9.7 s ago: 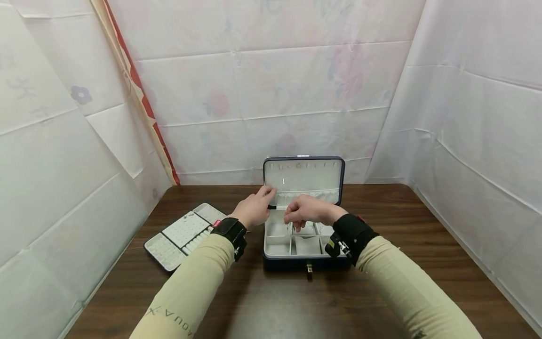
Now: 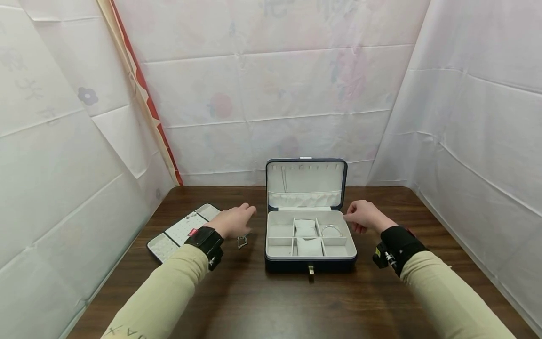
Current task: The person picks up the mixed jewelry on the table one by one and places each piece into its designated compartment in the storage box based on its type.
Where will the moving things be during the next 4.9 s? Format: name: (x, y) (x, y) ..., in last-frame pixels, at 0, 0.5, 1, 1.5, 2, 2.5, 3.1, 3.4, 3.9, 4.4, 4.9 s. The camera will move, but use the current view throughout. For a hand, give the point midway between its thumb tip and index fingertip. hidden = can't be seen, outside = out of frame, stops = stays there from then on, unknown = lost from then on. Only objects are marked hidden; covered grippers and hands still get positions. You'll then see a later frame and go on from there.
silver chain bracelet: (243, 241) (243, 241) (247, 242) (246, 243) (246, 244) (247, 243) (246, 243) (248, 243) (248, 241) (255, 229) (262, 224)
left hand: (246, 224) (240, 237) (237, 246) (234, 248) (235, 244) (235, 246) (232, 248) (233, 246) (238, 237) (243, 227) (250, 219)

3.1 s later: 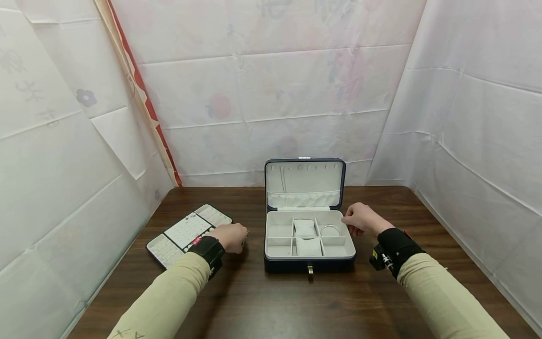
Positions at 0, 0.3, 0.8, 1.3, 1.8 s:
silver chain bracelet: (246, 243) (247, 243) (248, 241) (254, 229) (261, 224)
left hand: (231, 248) (233, 246) (238, 237) (243, 228) (250, 219)

